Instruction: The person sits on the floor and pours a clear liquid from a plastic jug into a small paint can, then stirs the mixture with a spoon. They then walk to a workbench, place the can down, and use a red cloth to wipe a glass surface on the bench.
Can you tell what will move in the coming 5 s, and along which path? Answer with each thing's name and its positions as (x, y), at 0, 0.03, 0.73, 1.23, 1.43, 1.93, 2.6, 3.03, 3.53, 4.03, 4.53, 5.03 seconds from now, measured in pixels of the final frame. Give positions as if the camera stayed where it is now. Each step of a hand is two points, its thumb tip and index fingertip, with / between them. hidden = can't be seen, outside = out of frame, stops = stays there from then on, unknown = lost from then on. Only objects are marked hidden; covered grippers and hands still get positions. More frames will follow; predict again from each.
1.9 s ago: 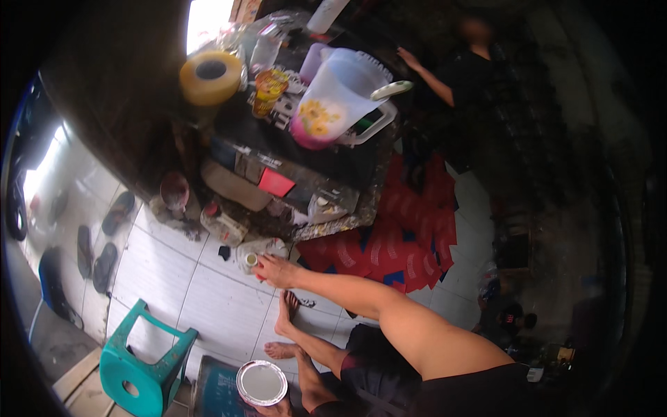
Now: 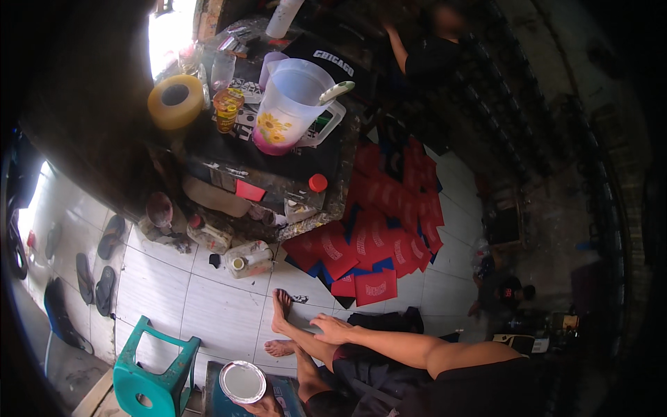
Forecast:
small open paint can: (243, 383) (242, 383) (243, 374) (209, 328) (194, 300) (186, 284) (182, 275) (197, 279) (201, 289) stops
translucent white plastic jug with red marking: (250, 260) (250, 260) (250, 260) (250, 260) (249, 260) (249, 256) (248, 257) (246, 261) (237, 285) (229, 297) (231, 296) (233, 292)
left hand: (260, 373)/(227, 378) (260, 372)/(226, 377) (262, 375)/(226, 382) (225, 318)/(197, 318) (216, 291)/(189, 289) (205, 289)/(180, 290) (200, 277)/(175, 280) (213, 288)/(183, 287) (209, 291)/(181, 299) stops
right hand: (316, 334)/(311, 319) (316, 339)/(311, 325) (311, 318)/(310, 299) (270, 267)/(262, 250) (265, 266)/(256, 254) (260, 257)/(252, 246) (258, 261)/(251, 249) (259, 257)/(249, 244) (243, 275)/(234, 265) (224, 288)/(219, 279) (217, 289)/(214, 278) (219, 286)/(213, 275)

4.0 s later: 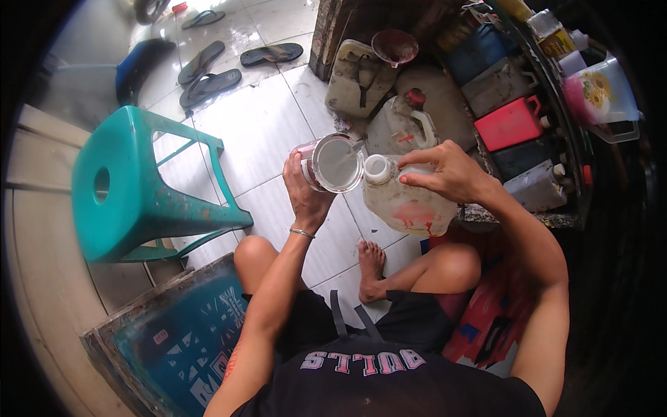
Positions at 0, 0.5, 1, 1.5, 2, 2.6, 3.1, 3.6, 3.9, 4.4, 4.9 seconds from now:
small open paint can: (333, 164) (332, 164) (336, 164) (342, 166) (348, 167) (325, 173) (310, 192) (325, 223) (322, 229) (321, 232) (326, 224)
translucent white plastic jug with red marking: (409, 197) (413, 197) (423, 195) (427, 196) (432, 194) (409, 189) (407, 194) (414, 196) stops
small stirring spoon: (355, 149) (353, 147) (357, 148) (363, 151) (368, 152) (342, 161) (333, 179) (351, 212) (347, 229) (335, 225) (342, 226)
left hand: (338, 180)/(297, 152) (339, 181)/(294, 155) (344, 183)/(299, 156) (350, 184)/(305, 157) (354, 184)/(311, 157) (340, 193)/(294, 164) (322, 213)/(279, 172) (329, 239)/(290, 196) (324, 243)/(288, 202) (328, 251)/(291, 204) (335, 249)/(300, 205)
right hand: (407, 181)/(402, 168) (393, 174)/(394, 162) (397, 174)/(395, 159) (395, 176)/(394, 161) (397, 175)/(399, 161) (423, 182)/(420, 167) (425, 200)/(432, 190) (394, 223)/(398, 183) (354, 235)/(357, 227) (347, 232)/(350, 228) (340, 222)/(349, 226)

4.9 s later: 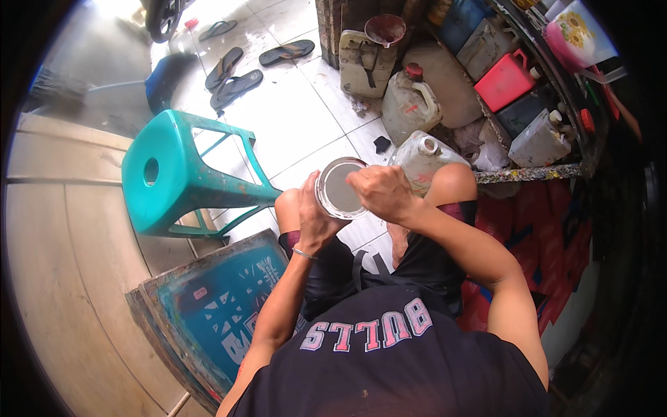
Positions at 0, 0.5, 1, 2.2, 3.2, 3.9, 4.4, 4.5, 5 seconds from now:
small open paint can: (343, 188) (345, 189) (349, 189) (358, 192) (354, 193) stops
small stirring spoon: (353, 185) (360, 187) (355, 203) (369, 198) (356, 202) (351, 197) (350, 194) (354, 201) (361, 182)
right hand: (350, 181)/(359, 184) (366, 192)/(374, 193) (359, 203)/(369, 208) (372, 195)/(376, 198) (363, 198)/(372, 203) (354, 198)/(362, 199) (359, 199)/(367, 199) (365, 201)/(373, 202) (365, 187)/(375, 188)

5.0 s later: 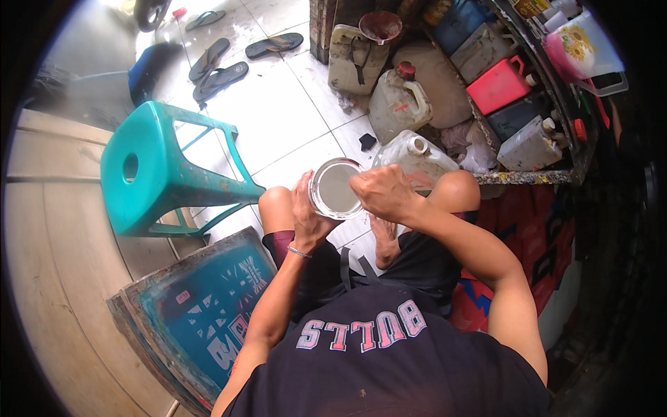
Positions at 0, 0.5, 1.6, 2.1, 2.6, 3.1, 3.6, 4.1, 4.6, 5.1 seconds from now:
small stirring spoon: (349, 182) (339, 194) (352, 183) (341, 196) hidden hidden hidden hidden (355, 174) (354, 182)
left hand: (348, 209)/(311, 173) (349, 209)/(312, 173) (346, 205)/(308, 171) (346, 207)/(311, 173) (342, 208)/(309, 172) (347, 207)/(318, 169) (340, 204)/(309, 168) (344, 207)/(312, 169) (340, 191)/(306, 159) (343, 196)/(306, 162)
right hand: (353, 187)/(363, 188) (349, 198)/(355, 197) (359, 186)/(365, 191) (346, 197)/(352, 199) (348, 190)/(351, 189) (344, 187)/(351, 189) (346, 195)/(350, 191) (348, 184)/(352, 182) (358, 182)/(362, 184) (355, 183)/(360, 187)

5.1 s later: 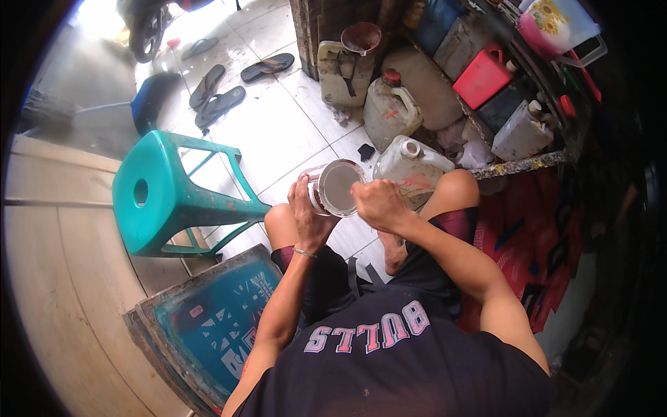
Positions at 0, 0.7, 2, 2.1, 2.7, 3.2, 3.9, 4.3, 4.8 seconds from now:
small open paint can: (338, 188) (321, 185) (338, 204) (339, 205) (334, 204) (334, 202) (340, 202) (342, 204) (345, 206)
left hand: (344, 206)/(305, 177) (330, 208)/(297, 179) (348, 216)/(313, 185) (349, 217)/(313, 186) (345, 220)/(307, 189) (343, 221)/(307, 189) (347, 219)/(318, 188) (352, 224)/(318, 192) (351, 224)/(322, 193)
right hand: (353, 192)/(359, 196) (336, 204)/(345, 204) (355, 205)/(360, 207) (356, 204)/(361, 206) (351, 201)/(357, 202) (353, 206)/(357, 207) (356, 202)/(360, 206) (356, 206)/(362, 207) (347, 211)/(354, 214)

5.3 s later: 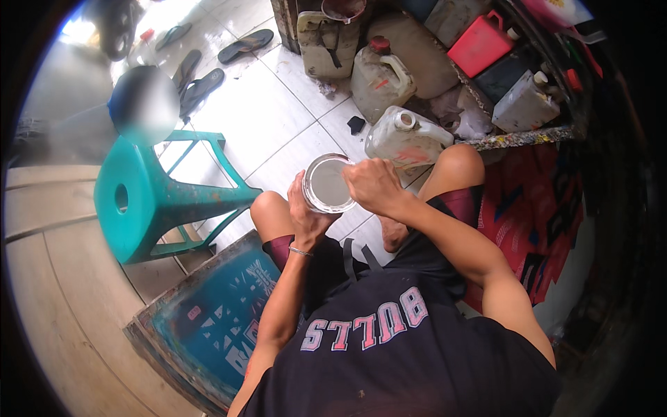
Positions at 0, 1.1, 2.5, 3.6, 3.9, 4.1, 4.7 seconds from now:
small stirring spoon: (343, 172) (335, 197) (333, 191) (331, 176) (335, 175) (332, 175) (335, 191)
left hand: (343, 204)/(306, 173) (342, 200)/(299, 173) (331, 201)/(287, 176) (329, 197)/(284, 170) (332, 196)/(289, 168) (329, 197)/(285, 170) (333, 197)/(293, 169)
right hand: (344, 184)/(351, 185) (339, 195)/(344, 195) (336, 197)/(343, 198) (334, 181)/(337, 180) (337, 178)/(341, 181) (336, 177)/(339, 181) (337, 185)/(341, 187)

